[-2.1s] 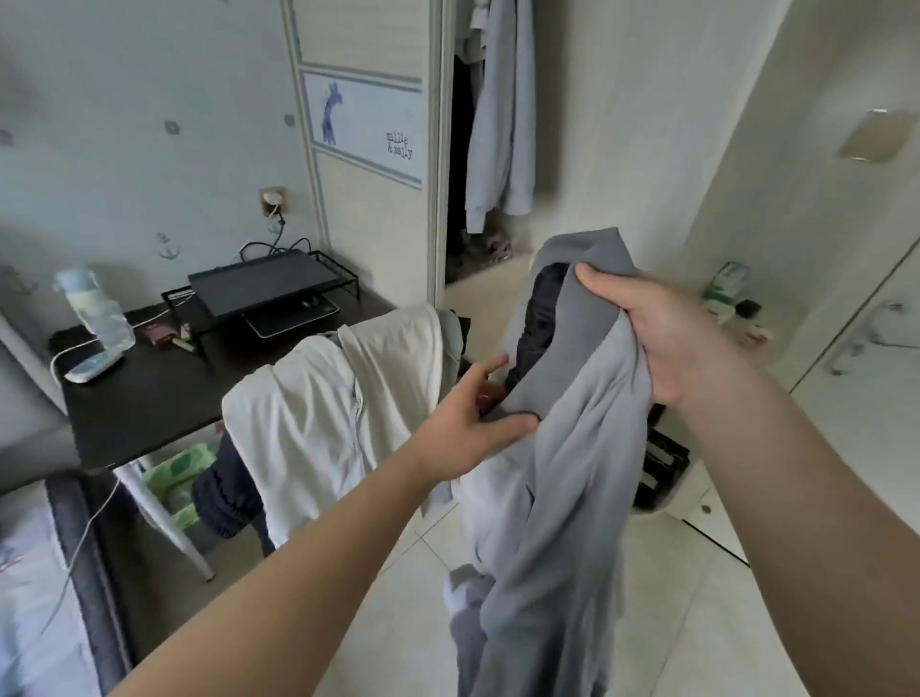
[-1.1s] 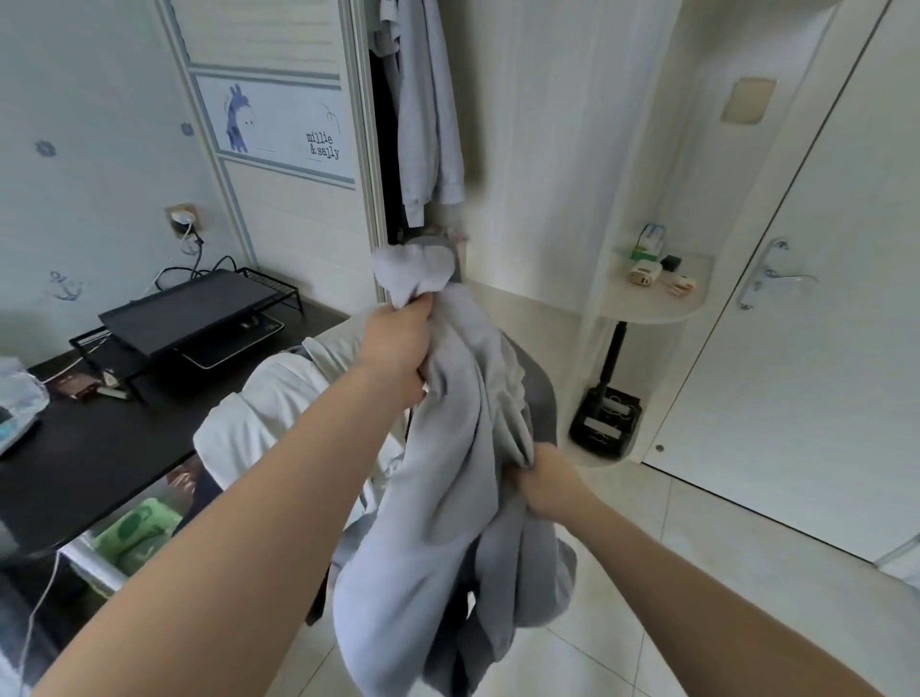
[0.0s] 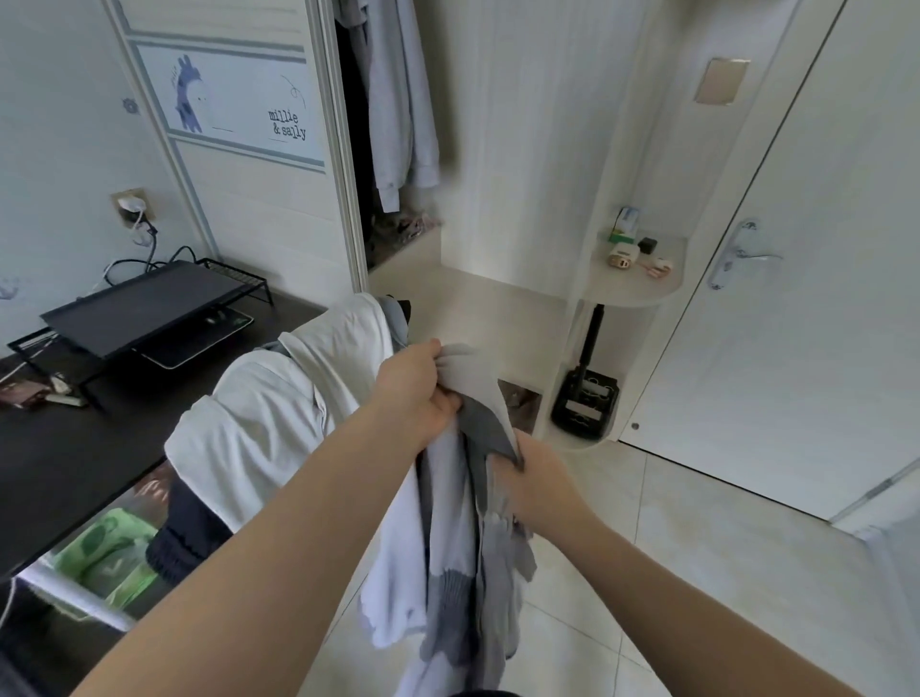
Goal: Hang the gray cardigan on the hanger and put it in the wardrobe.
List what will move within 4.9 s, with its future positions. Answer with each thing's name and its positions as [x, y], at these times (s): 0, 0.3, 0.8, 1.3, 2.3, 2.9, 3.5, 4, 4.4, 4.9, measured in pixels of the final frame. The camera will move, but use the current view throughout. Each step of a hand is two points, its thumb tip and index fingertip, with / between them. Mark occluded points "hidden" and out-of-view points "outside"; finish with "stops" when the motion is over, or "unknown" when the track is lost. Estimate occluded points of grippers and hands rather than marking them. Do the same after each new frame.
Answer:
gray cardigan: [453, 525] [441, 526] [464, 496] [438, 490] [516, 521] [423, 511] [426, 513] [553, 550] [615, 556] [517, 481]
left hand: [440, 349]/[455, 348] [434, 363]/[426, 373] [418, 331]/[425, 341] [393, 377]/[404, 385] [500, 436]/[488, 433] [428, 341]/[433, 348] [427, 356]/[435, 372] [532, 505]/[522, 513] [554, 443]/[560, 438] [541, 351]/[553, 339]
right hand: [492, 457]/[497, 465] [499, 367]/[517, 392] [469, 420]/[477, 373] [530, 390]/[520, 393] [527, 358]/[516, 360] [494, 432]/[482, 427] [481, 328]/[468, 338] [565, 344]/[577, 377] [670, 386]/[685, 398] [538, 436]/[524, 399]

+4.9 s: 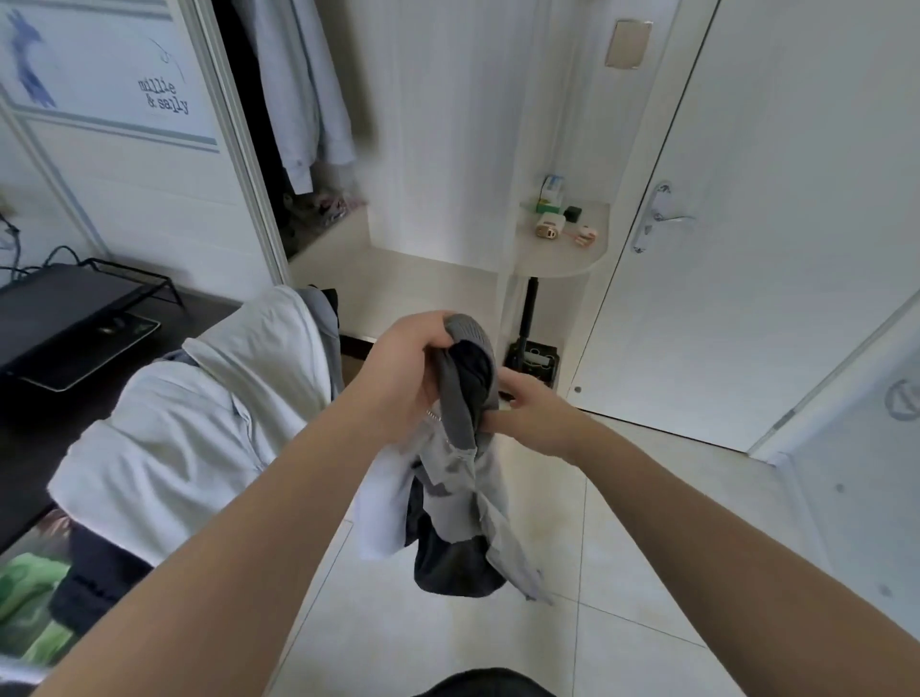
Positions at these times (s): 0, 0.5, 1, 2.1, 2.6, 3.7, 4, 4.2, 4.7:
gray cardigan: [448, 474] [377, 494] [447, 452] [360, 80] outside outside outside [393, 3] [368, 64]
left hand: [460, 337]/[470, 324] [320, 347]/[313, 339] [342, 359]/[354, 360] outside outside outside outside outside outside
right hand: [469, 423]/[451, 387] [487, 372]/[472, 372] [467, 251]/[450, 255] outside outside outside outside outside outside

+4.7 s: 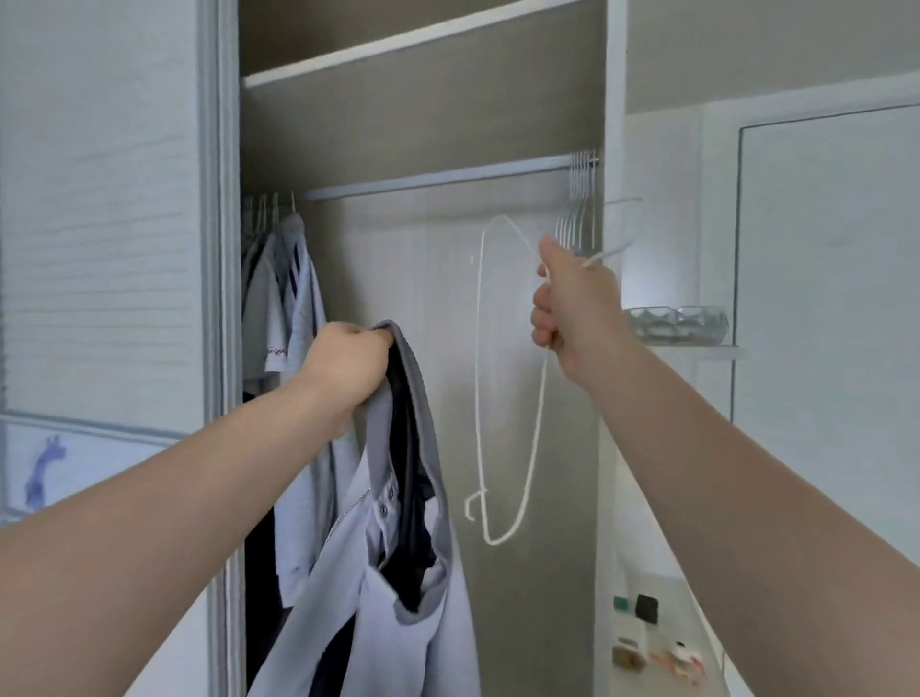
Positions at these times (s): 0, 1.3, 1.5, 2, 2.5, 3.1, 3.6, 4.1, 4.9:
white wire hanger: [515, 366] hidden hidden hidden outside outside outside outside outside
left hand: [384, 334]/[380, 346] outside outside outside outside outside outside outside outside

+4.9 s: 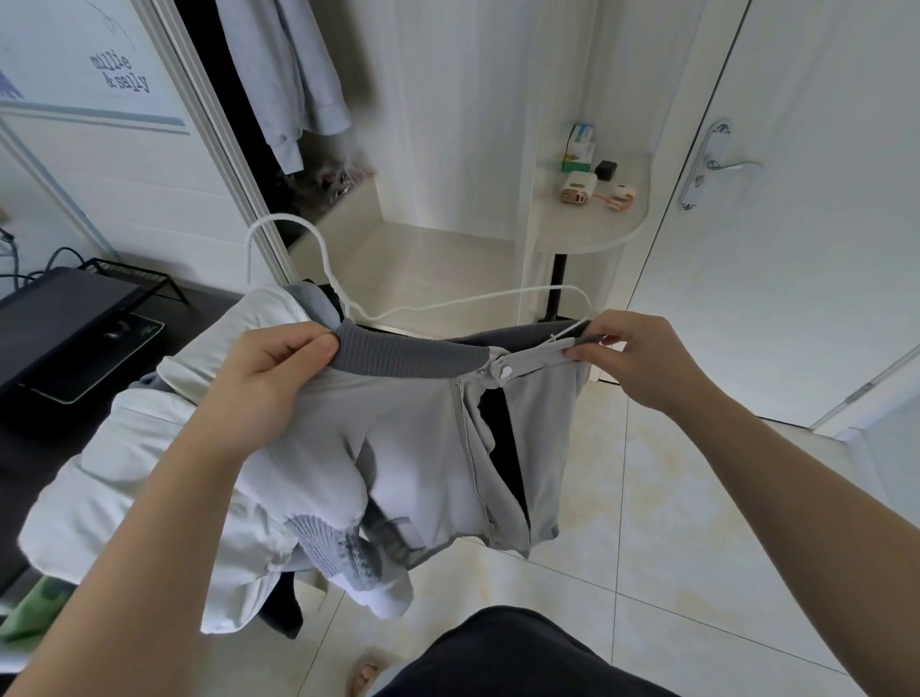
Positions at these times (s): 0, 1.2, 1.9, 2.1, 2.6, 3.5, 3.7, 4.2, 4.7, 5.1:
gray cardigan: [417, 453] [498, 420] [498, 409] [484, 399] [467, 411] [494, 423] [473, 409] [461, 393] [476, 390] [483, 390]
white wire hanger: [388, 331] [455, 281] [537, 274] [530, 263] [522, 269] [518, 261] [459, 211] [412, 188] [450, 200] [491, 199]
left hand: [333, 339]/[324, 377] [418, 272]/[434, 283] [420, 265]/[432, 243] [401, 242]/[413, 228] [390, 217]/[386, 250] [466, 241]/[456, 247] [380, 178]/[374, 203] [341, 182]/[334, 214] [368, 177]/[376, 205] [385, 204]/[384, 197]
right hand: [571, 352]/[577, 353] [517, 284]/[518, 235] [589, 245]/[581, 281] [602, 237]/[599, 274] [525, 242]/[519, 257] [508, 235]/[513, 261] [582, 263]/[596, 272] [622, 208]/[606, 221] [577, 158]/[552, 192] [541, 194]/[565, 231]

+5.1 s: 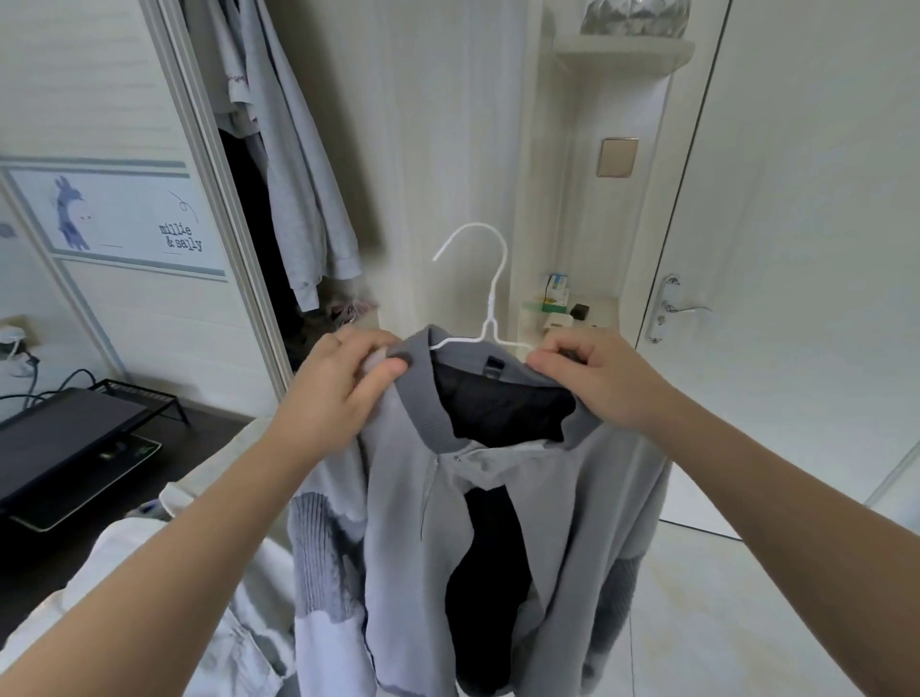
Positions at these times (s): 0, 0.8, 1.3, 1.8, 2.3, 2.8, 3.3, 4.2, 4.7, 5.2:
gray cardigan: [482, 525] [469, 521] [487, 497] [471, 436] [417, 326] [358, 222] [359, 105] [368, 57] [352, 79] [316, 79]
white wire hanger: [486, 359] [509, 362] [485, 332] [464, 258] [390, 164] [323, 35] outside outside outside outside
left hand: [402, 362]/[400, 353] [336, 332]/[329, 362] [375, 328]/[372, 339] [378, 252]/[380, 266] [371, 195]/[382, 192] [358, 150]/[350, 150] [366, 75]/[354, 76] [345, 20]/[336, 23] [348, 55]/[320, 38] [295, 59]/[283, 50]
right hand: [525, 358]/[546, 386] [557, 364]/[571, 392] [549, 357]/[551, 366] [558, 361]/[560, 380] [435, 229]/[421, 234] [366, 111]/[358, 103] outside outside outside outside

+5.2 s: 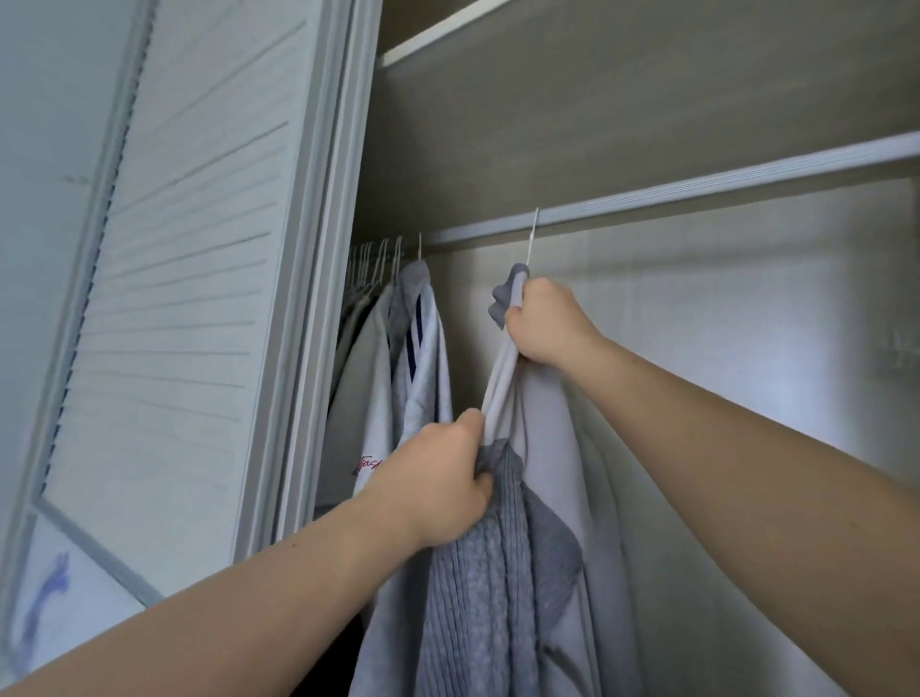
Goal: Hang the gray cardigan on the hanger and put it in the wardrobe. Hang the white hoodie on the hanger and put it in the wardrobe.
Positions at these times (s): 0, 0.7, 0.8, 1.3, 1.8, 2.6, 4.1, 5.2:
gray cardigan: [517, 503] [429, 465] [428, 472] [442, 529] [442, 529] hidden hidden hidden
white wire hanger: [528, 263] [420, 276] [420, 279] [411, 272] [411, 272] hidden hidden hidden
left hand: [487, 466]/[471, 452] [404, 436]/[403, 418] [398, 441]/[397, 420] [411, 482]/[394, 450] outside unknown
right hand: [509, 307]/[512, 304] [428, 312]/[429, 323] [420, 315]/[424, 323] [440, 371]/[462, 332] outside/[377, 636] unknown

